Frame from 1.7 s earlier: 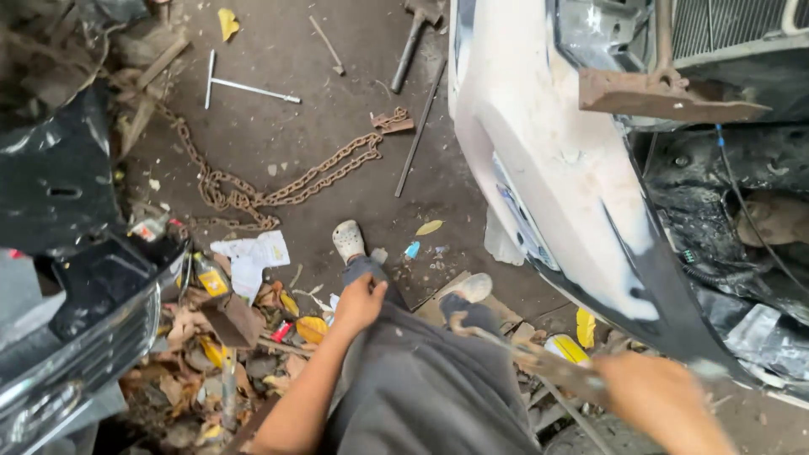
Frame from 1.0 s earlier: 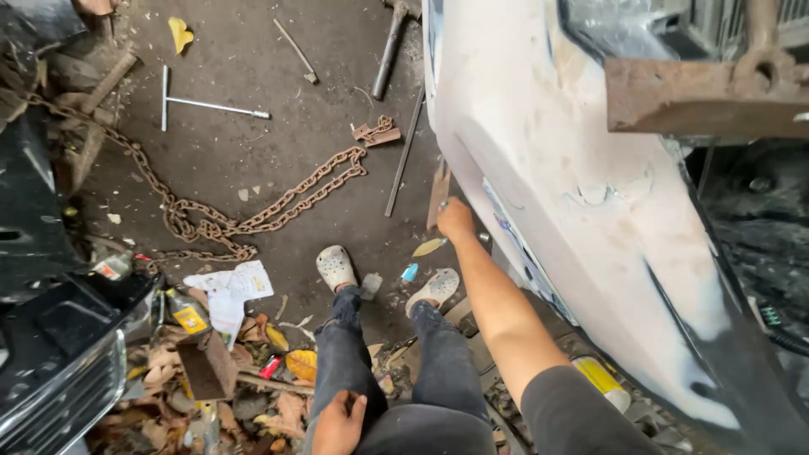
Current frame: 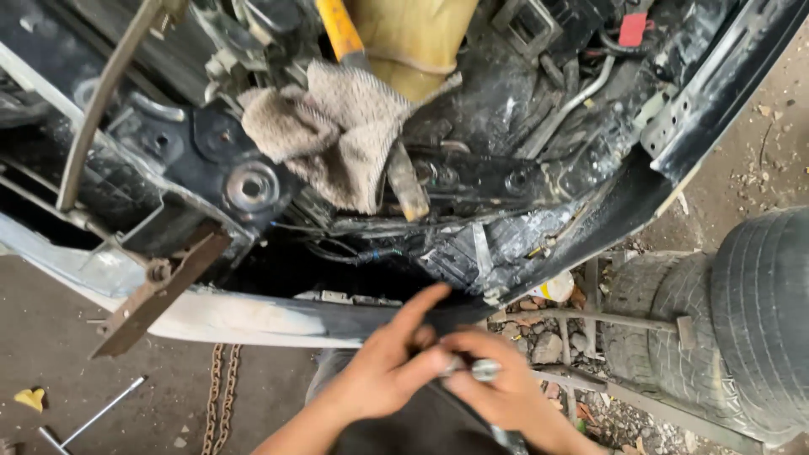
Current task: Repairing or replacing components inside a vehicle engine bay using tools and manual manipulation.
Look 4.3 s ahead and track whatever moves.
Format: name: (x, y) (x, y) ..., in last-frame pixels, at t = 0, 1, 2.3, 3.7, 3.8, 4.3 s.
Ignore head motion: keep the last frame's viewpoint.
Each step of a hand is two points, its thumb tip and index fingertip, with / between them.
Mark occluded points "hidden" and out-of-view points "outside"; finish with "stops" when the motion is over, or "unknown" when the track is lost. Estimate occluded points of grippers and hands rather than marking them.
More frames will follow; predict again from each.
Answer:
Y-shaped socket wrench: (482, 375) (606, 325) (574, 241) (616, 331) (607, 332) (575, 255)
left hand: (440, 347)/(428, 283) (503, 114)/(489, 114) (544, 140)/(534, 144) (590, 109)/(580, 82) (595, 109)/(584, 99) (585, 127)/(575, 100)
right hand: (452, 380)/(444, 353) (649, 347)/(640, 362) (559, 220)/(562, 214) (629, 367)/(621, 363) (617, 366)/(614, 365) (568, 299)/(583, 269)

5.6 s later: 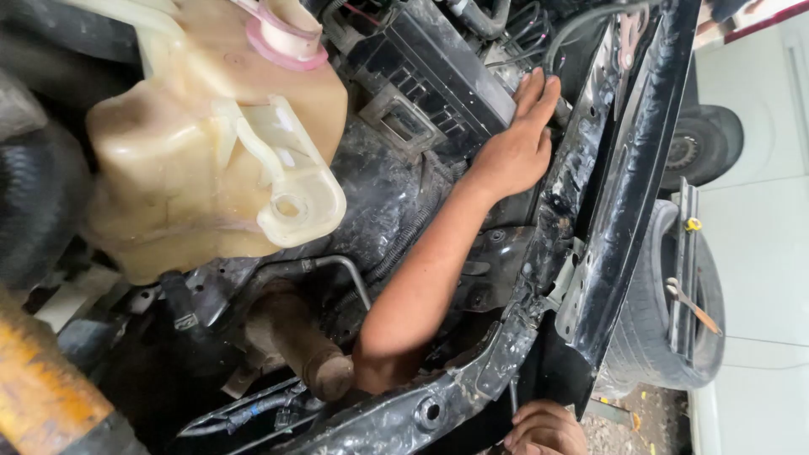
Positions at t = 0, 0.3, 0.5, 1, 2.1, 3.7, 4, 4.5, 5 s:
Y-shaped socket wrench: (513, 399) (527, 411) (530, 422) hidden outside hidden outside outside outside
left hand: (545, 131)/(554, 73) (550, 117)/(562, 66) (555, 108)/(568, 60) (529, 111)/(538, 57) (530, 108)/(533, 55) outside outside outside outside
right hand: (527, 449)/(522, 439) (546, 454)/(542, 448) outside/(541, 448) (619, 428)/(617, 424) (556, 12)/outside unknown

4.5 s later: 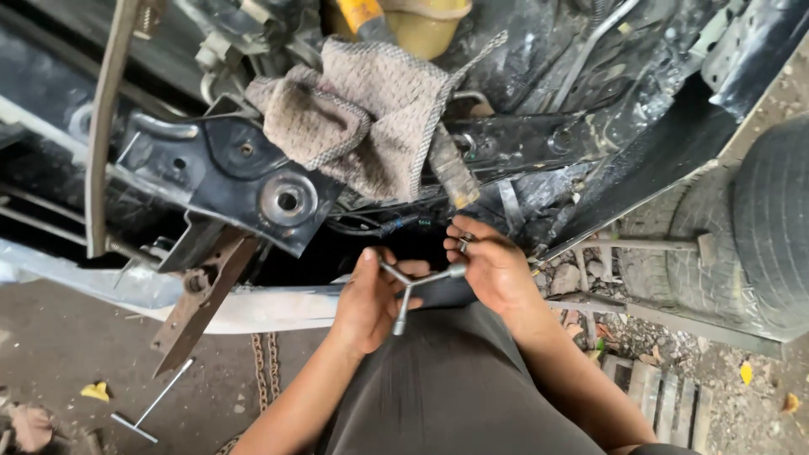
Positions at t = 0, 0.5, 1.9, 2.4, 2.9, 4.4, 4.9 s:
Y-shaped socket wrench: (408, 286) (414, 244) hidden hidden hidden hidden hidden
small metal bolt: (464, 240) (507, 239) hidden hidden hidden hidden hidden
left hand: (370, 250)/(393, 260) (422, 258)/(423, 250) unknown
right hand: (476, 237)/(457, 220) (516, 239)/(491, 226) (583, 16)/(596, 5) (600, 10)/(611, 3) (588, 12)/outside (590, 14)/outside (597, 5)/outside

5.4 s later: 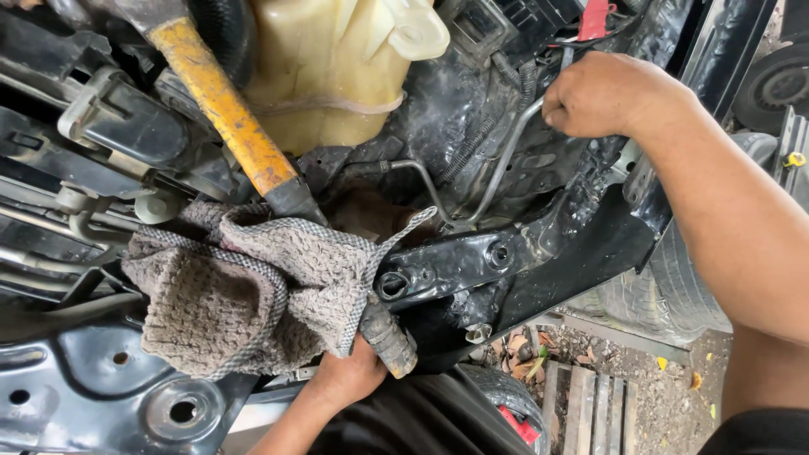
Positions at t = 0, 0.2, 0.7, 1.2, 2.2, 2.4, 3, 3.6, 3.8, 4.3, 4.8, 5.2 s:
Y-shaped socket wrench: hidden hidden hidden hidden (445, 282) (417, 244) (343, 142) (351, 155) (353, 159) (360, 169) stops
left hand: (389, 350)/(387, 326) (389, 353)/(393, 331) (384, 356)/(393, 332) (398, 349)/(395, 337) (424, 232)/(423, 212) (414, 219)/(410, 202) (363, 186)/(359, 172) (394, 195)/(394, 196) (396, 190)/(393, 192) (474, 99)/(475, 104) (527, 132)/(538, 122) (525, 150)/(545, 131)
right hand: (555, 122)/(554, 117) (552, 122)/(558, 113) (547, 128)/(557, 108) (548, 130)/(558, 112) (520, 81)/(507, 44) (505, 85)/(486, 55) (498, 100)/(476, 69) (501, 91)/(481, 53) (499, 87)/(483, 44) (507, 79)/(491, 59) (552, 108)/(538, 104) (552, 114)/(543, 109)

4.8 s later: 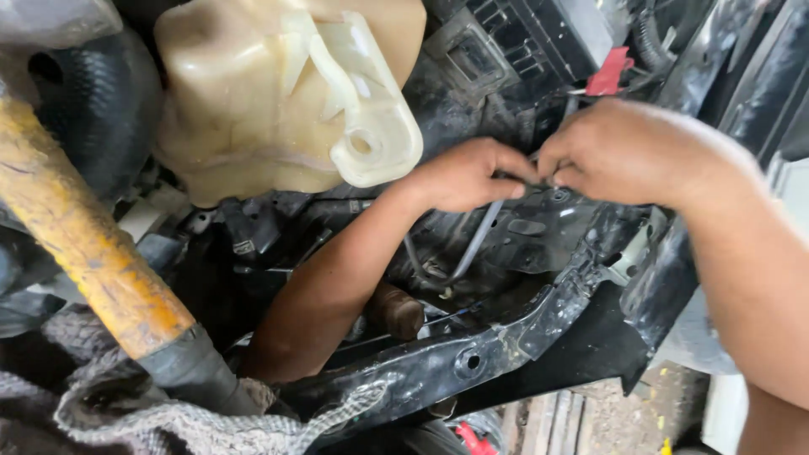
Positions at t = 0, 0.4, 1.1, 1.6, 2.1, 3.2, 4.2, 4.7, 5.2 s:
small metal bolt: hidden hidden (537, 177) (549, 185) (552, 194) hidden hidden (578, 191) (578, 191)
battery cable with red terminal cover: (609, 72) (609, 72) (609, 72) (609, 72) (597, 73) (600, 83) (599, 85) (608, 65) (613, 66)
left hand: (522, 197)/(537, 182) (516, 217)/(543, 195) (532, 179)/(539, 174) (556, 179)/(543, 186) (550, 191)/(543, 185) (566, 182)/(557, 164) (558, 192)/(562, 192) (500, 195)/(513, 148) (389, 344)/(362, 281)
right hand: (556, 184)/(539, 174) (554, 189)/(545, 178) (544, 188)/(553, 172) (563, 172)/(548, 143) (584, 113)/(594, 89) (601, 97)/(604, 80) (604, 96)/(607, 83) (609, 96)/(609, 93) (618, 95)/(617, 91)

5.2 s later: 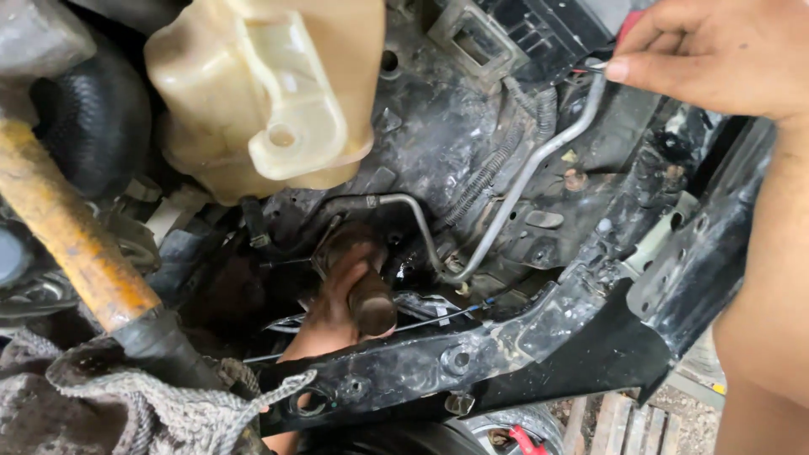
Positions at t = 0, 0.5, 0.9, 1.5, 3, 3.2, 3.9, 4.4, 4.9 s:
rusty all-metal hammer: (362, 281) (410, 221) (550, 105) (565, 118) (537, 114) (532, 116) (545, 119) (541, 123) (542, 127)
left hand: (387, 326)/(358, 265) (442, 231)/(429, 190) (566, 132)/(573, 69) (567, 152)/(564, 87) (482, 153)/(456, 131) (454, 123)/(437, 141) (483, 165)/(458, 146) (482, 158)/(443, 157) (480, 160)/(439, 184)
right hand: (618, 64)/(622, 61) (607, 76)/(607, 70) outside/(669, 24) (596, 139)/(588, 85) (586, 110)/(597, 94) (594, 111)/(596, 92) (598, 112)/(608, 91) (596, 111)/(611, 89) (585, 138)/(594, 106)

